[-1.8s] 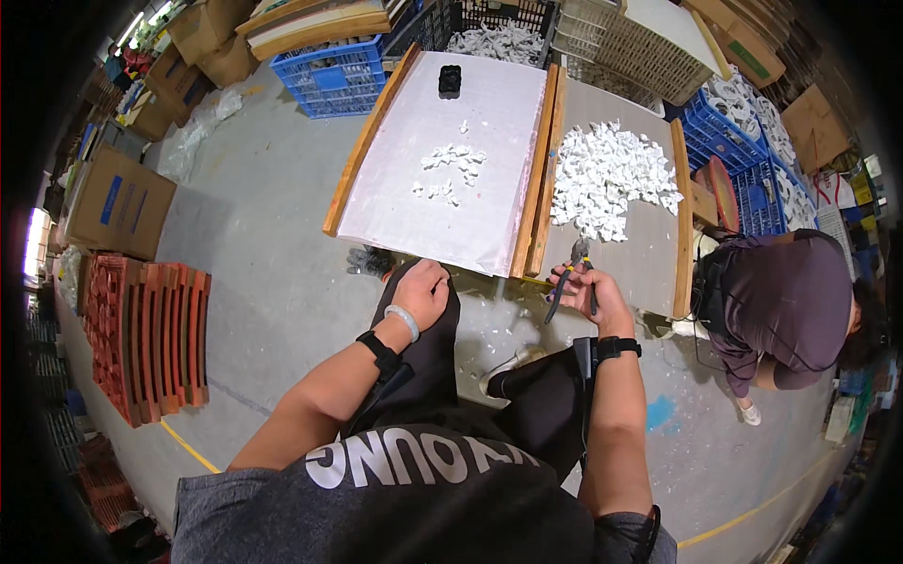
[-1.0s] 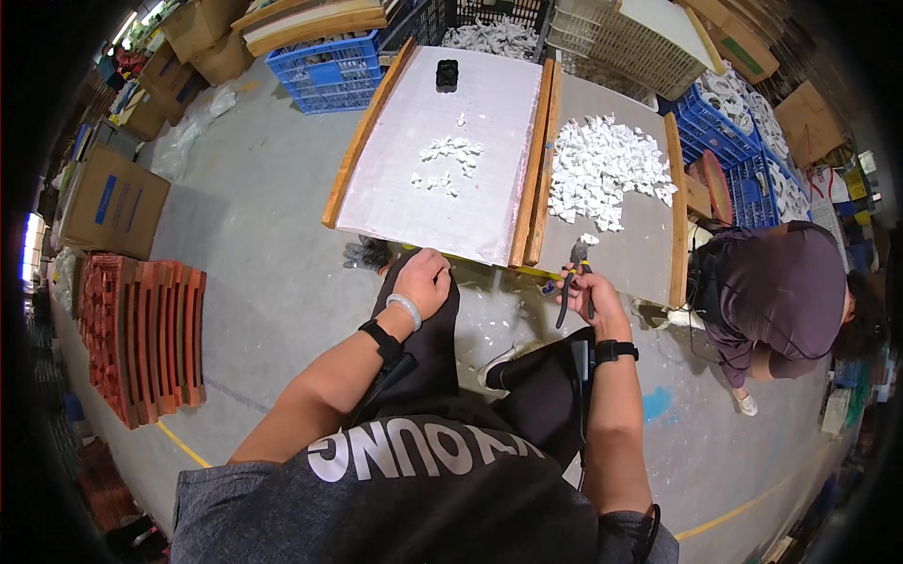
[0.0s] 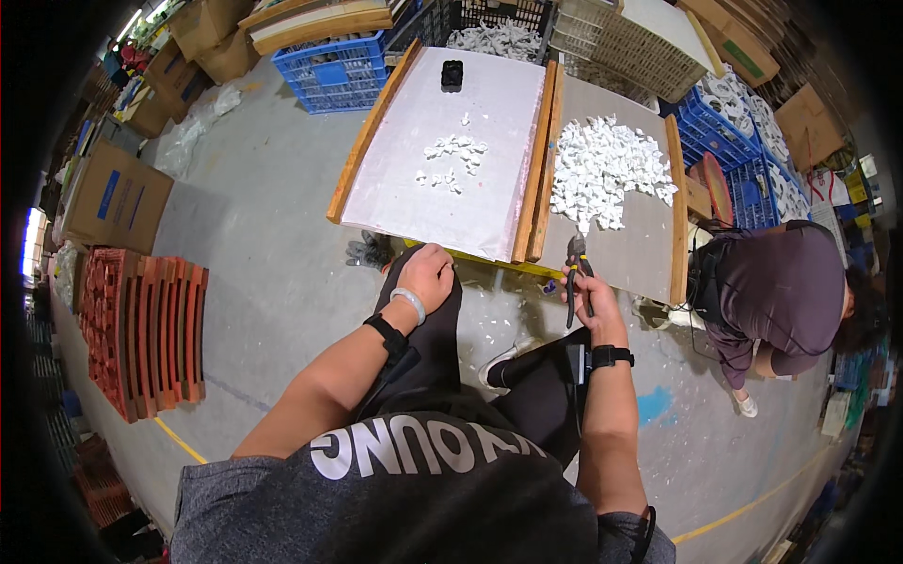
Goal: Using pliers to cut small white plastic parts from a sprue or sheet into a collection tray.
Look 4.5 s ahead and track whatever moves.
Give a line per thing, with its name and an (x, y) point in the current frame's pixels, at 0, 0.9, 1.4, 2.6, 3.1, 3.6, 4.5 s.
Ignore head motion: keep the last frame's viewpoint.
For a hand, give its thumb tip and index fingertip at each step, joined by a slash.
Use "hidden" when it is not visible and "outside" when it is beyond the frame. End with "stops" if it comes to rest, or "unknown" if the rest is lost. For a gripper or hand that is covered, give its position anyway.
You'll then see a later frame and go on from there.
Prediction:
black and yellow cutting pliers: (578, 268) (577, 260) (548, 299) hidden hidden (729, 546) (517, 365)
small white plastic part: (583, 227) (583, 227) (544, 254) (492, 331) (486, 334) (472, 324) (482, 324)
left hand: (447, 266)/(449, 264) (447, 264)/(448, 264) (460, 265)/(454, 254) (480, 334)/(499, 322) (481, 327)/(497, 328) (473, 317)/(487, 313) (473, 320)/(483, 316)
right hand: (578, 277)/(572, 264) (573, 273)/(574, 254) (554, 334)/(545, 299) unknown

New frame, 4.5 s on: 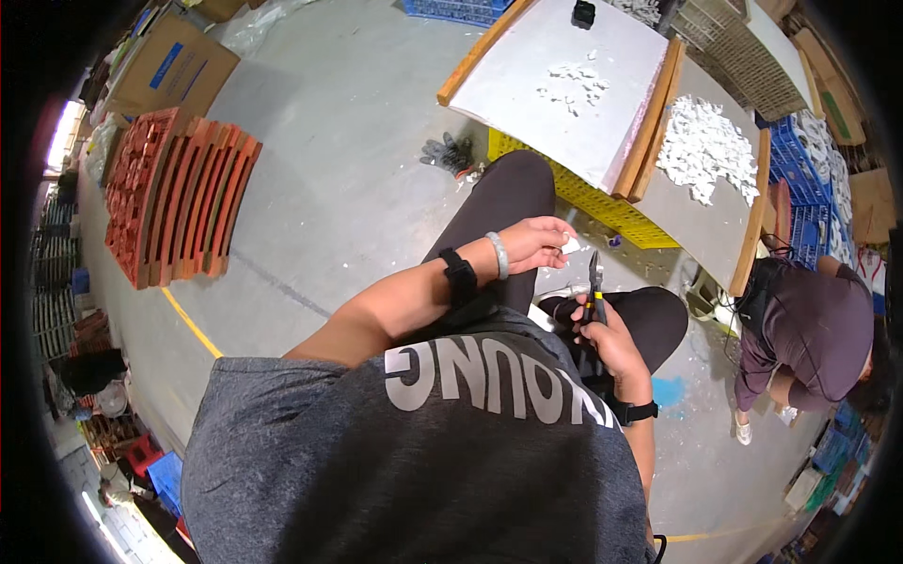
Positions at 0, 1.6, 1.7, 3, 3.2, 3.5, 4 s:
left hand: (564, 236)/(573, 236) (571, 244)/(571, 251) (571, 243)/(571, 251) (570, 240)/(556, 267) (568, 238)/(557, 266) (573, 237)/(564, 262) (574, 238)/(565, 262)

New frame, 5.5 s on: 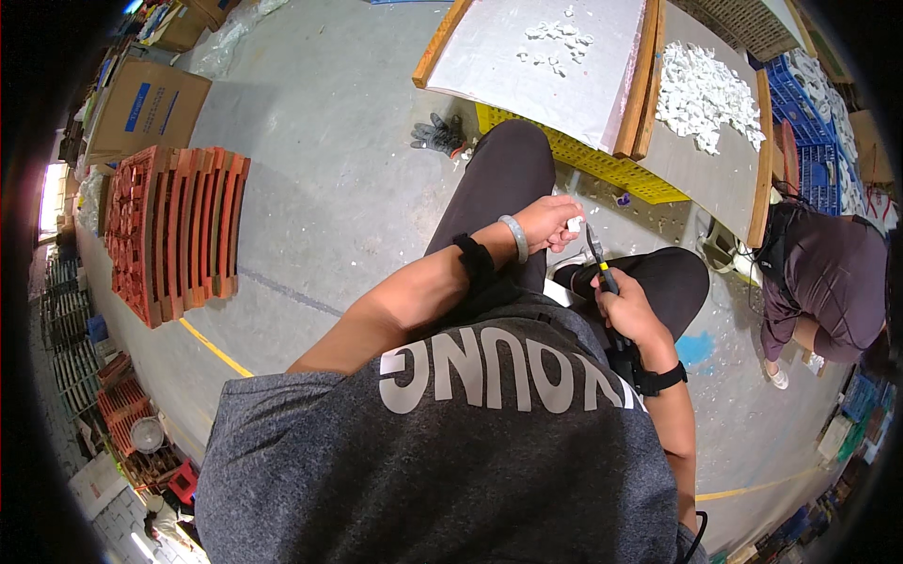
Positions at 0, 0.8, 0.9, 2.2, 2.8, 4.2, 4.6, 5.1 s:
black and yellow cutting pliers: (601, 264) (597, 265) (598, 265) (578, 248) (609, 246) (618, 240) (709, 314) (626, 259)
small white plastic part: (574, 224) (576, 222) (576, 222) (549, 215) (557, 207) (556, 210) (485, 143) (543, 223)
left hand: (580, 209)/(582, 218) (580, 211)/(580, 217) (580, 211)/(580, 216) (557, 202)/(559, 211) (559, 192)/(566, 195) (557, 193)/(562, 196) (486, 130)/(493, 131) (543, 209)/(550, 210)
right hand: (601, 299)/(595, 287) (597, 296)/(595, 287) (597, 296)/(596, 287) (571, 275)/(567, 275) (586, 260)/(582, 260) (591, 267)/(588, 266) (690, 331)/(691, 311) (613, 271)/(608, 259)

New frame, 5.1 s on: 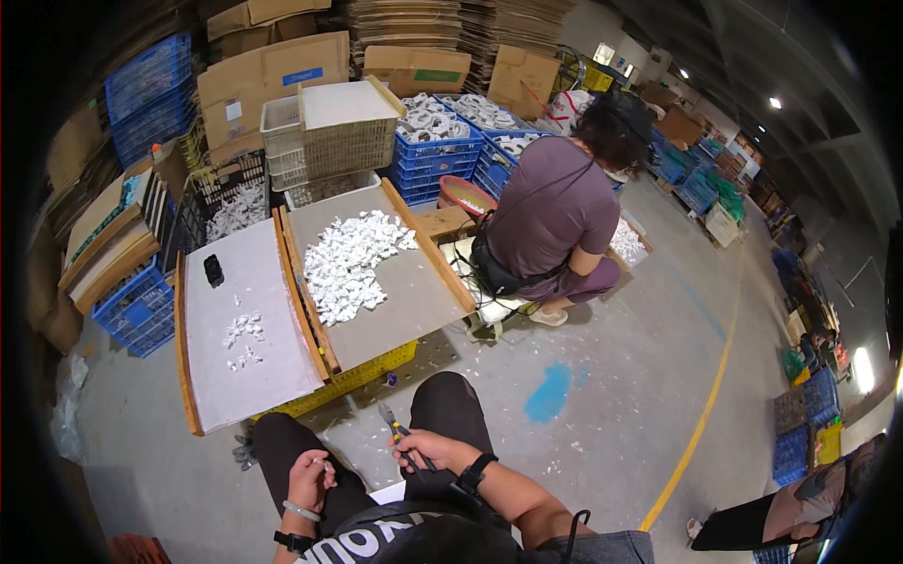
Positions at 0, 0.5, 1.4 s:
small white plastic part: (327, 467) (339, 453) (352, 457)
left hand: (319, 459)/(323, 455) (336, 451)/(343, 446) (345, 454)/(356, 448)

